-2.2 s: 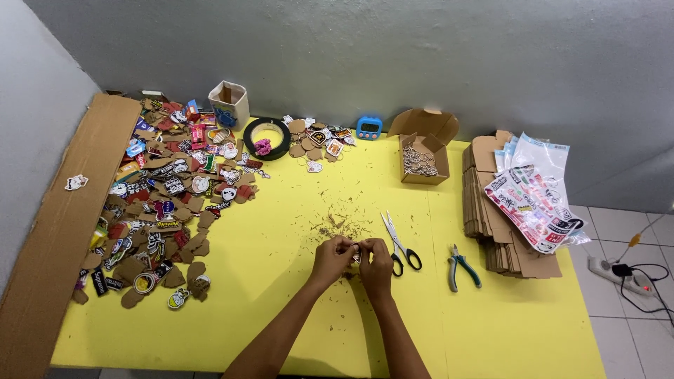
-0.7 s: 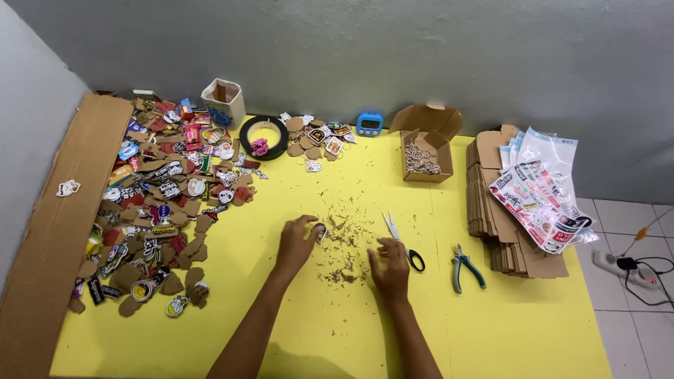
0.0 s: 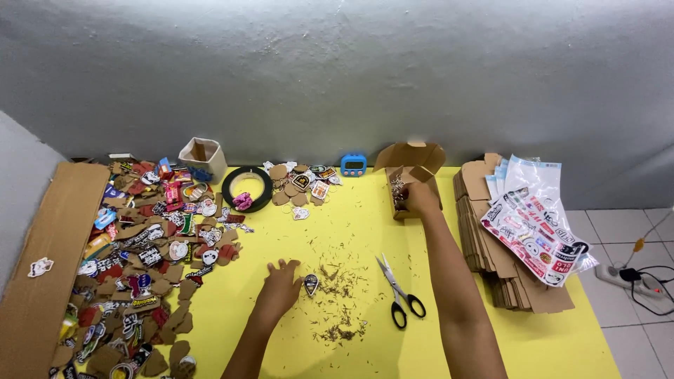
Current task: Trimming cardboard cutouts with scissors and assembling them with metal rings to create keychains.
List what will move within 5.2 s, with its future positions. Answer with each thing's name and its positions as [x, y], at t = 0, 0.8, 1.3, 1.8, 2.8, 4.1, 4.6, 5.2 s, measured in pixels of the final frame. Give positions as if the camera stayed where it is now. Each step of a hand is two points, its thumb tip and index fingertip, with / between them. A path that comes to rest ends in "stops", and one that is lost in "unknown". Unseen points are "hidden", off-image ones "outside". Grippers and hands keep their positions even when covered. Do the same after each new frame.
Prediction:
metal key ring with chain: hidden [419, 182] [419, 181] [420, 182] [363, 269] [351, 293] [357, 293] [359, 294]
left hand: [301, 278]/[298, 264] [301, 279]/[298, 266] [302, 278]/[298, 265] [302, 282]/[297, 265] [366, 287]/[361, 281] [366, 313]/[363, 300] [360, 309]/[361, 295] [354, 300]/[352, 296]
right hand: [403, 204]/[400, 200] [419, 180]/[416, 182] [419, 178]/[418, 182] [424, 178]/[418, 180] [369, 266]/[361, 256] [354, 300]/[350, 292] [359, 299]/[356, 289] [366, 299]/[364, 291]

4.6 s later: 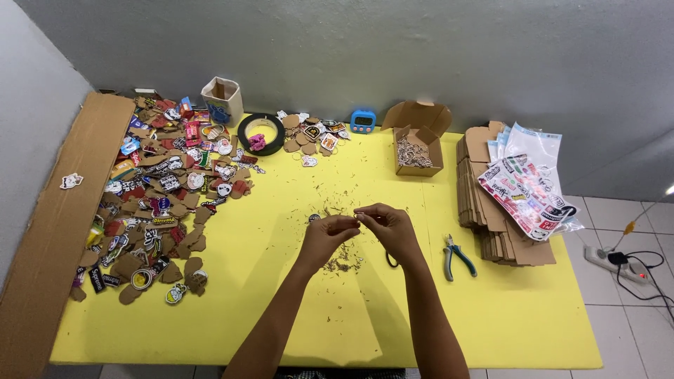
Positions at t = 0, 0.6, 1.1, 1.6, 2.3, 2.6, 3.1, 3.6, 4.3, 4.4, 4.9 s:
metal key ring with chain: [356, 217] [357, 217] [351, 221] [350, 224] [343, 230] [347, 235] [346, 232] [344, 232] [352, 235] stops
teal-handled pliers: [454, 255] [454, 255] [454, 255] [454, 255] [438, 243] [384, 239] [364, 241] [366, 239] [379, 232] stops
left hand: [358, 231]/[359, 221] [352, 222]/[351, 220] [351, 221]/[351, 219] [350, 226]/[347, 226] [339, 231]/[337, 231] [348, 237]/[345, 234] [344, 234]/[341, 232] [342, 235]/[340, 232] [350, 239]/[348, 235] [351, 238]/[350, 235] [356, 234]/[353, 233]
right hand: [358, 219]/[356, 213] [363, 219]/[362, 214] [354, 231]/[352, 224] [358, 233]/[362, 218] [425, 250]/[435, 245] [374, 245]/[383, 234] [355, 242]/[368, 235] [356, 240]/[367, 236] stops

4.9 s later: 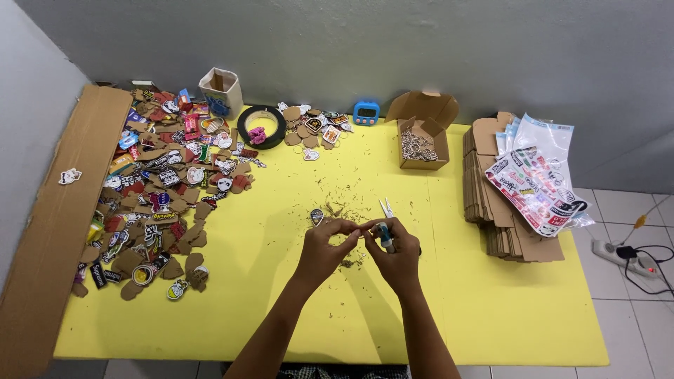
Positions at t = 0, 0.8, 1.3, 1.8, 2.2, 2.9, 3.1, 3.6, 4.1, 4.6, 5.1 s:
metal key ring with chain: [360, 231] [359, 226] [358, 226] [358, 225] [356, 222] [355, 225] stops
teal-handled pliers: [384, 234] [379, 235] [378, 232] [376, 232] [373, 232] stops
left hand: [361, 233]/[358, 231] [358, 227]/[356, 227] [355, 227]/[354, 228] [356, 225]/[356, 224] [354, 223]/[355, 227] [352, 224]/[350, 239] [353, 225]/[352, 243] [352, 223]/[351, 243] [345, 221]/[343, 233] [345, 221]/[344, 233] [347, 223]/[349, 235]
right hand: [363, 233]/[371, 236] [371, 235]/[382, 230] [378, 236]/[382, 225] [374, 230]/[384, 231] [373, 227]/[382, 231] [376, 231]/[380, 231] [378, 230]/[380, 231] [379, 224]/[379, 234] [364, 231]/[375, 231] [367, 234]/[375, 228] [370, 234]/[376, 233]

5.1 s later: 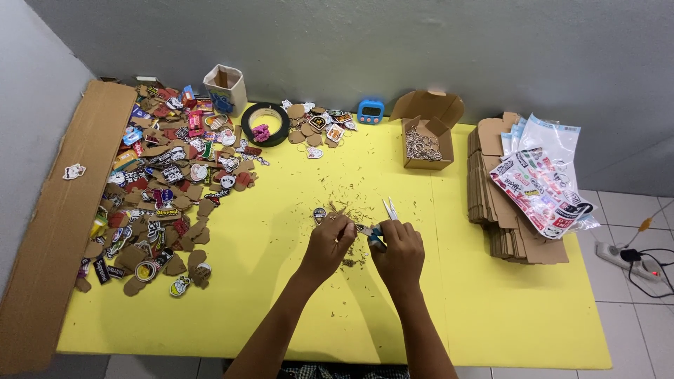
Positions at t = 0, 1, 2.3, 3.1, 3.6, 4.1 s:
black-and-white sticker cardboard cutout: [319, 215] [330, 215] [355, 230] [357, 226] stops
metal key ring with chain: [356, 226] [372, 220] [366, 226] [368, 222] stops
teal-handled pliers: [374, 235] [394, 232] [381, 238] stops
left hand: [352, 223]/[353, 236] [333, 214]/[330, 209] [357, 227]/[362, 223] [359, 220]/[364, 221] [356, 219]/[362, 220] [354, 217]/[359, 218]
right hand: [374, 234]/[381, 234] [374, 241]/[394, 238] [372, 244]/[374, 248] [368, 240]/[375, 242] stops

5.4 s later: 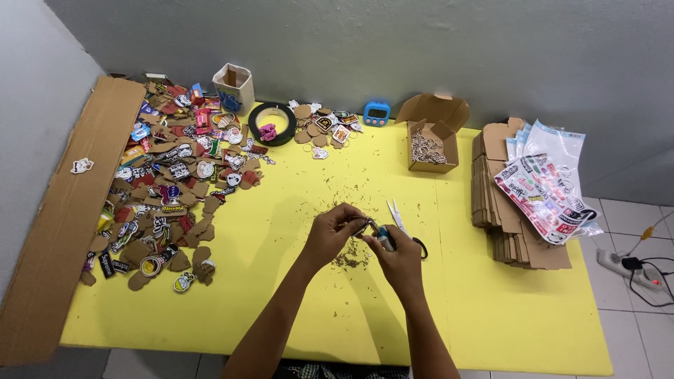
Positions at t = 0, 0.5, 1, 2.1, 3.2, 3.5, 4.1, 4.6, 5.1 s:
left hand: [361, 221]/[363, 220] [363, 219]/[364, 219] [369, 222]/[368, 218] [371, 233]/[371, 231] [366, 226]/[367, 225] stops
right hand: [363, 238]/[375, 238] [364, 236]/[379, 237] [361, 237]/[389, 233] [374, 234]/[380, 232] [374, 241]/[384, 237] [366, 243]/[381, 236] [363, 244]/[382, 234] [369, 241]/[383, 235] [363, 244]/[382, 245]

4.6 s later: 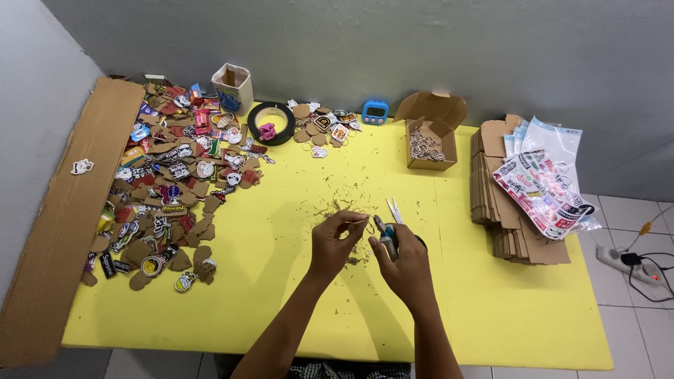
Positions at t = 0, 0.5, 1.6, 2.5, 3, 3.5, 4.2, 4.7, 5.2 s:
black-and-white sticker cardboard cutout: [357, 223] [358, 223] [358, 224] [357, 226] [355, 229] [353, 233] [350, 236] [353, 231] [351, 228]
metal key ring with chain: [370, 224] [370, 220] [368, 221] [369, 232] [364, 241] [362, 246] [359, 251] [360, 243] hidden
left hand: [365, 223]/[365, 220] [364, 224]/[365, 222] [359, 222]/[363, 223] [367, 230]/[366, 226] [362, 230]/[365, 229] [364, 237]/[366, 236] [364, 243]/[365, 241] [361, 234]/[363, 233] [355, 229]/[358, 231]
right hand: [369, 239]/[383, 233] [363, 242]/[382, 243] [375, 240]/[385, 244] [377, 238]/[379, 219] [369, 250]/[383, 208] [371, 257]/[382, 214] [372, 263]/[376, 219] [367, 249]/[367, 224] [372, 237]/[373, 225]

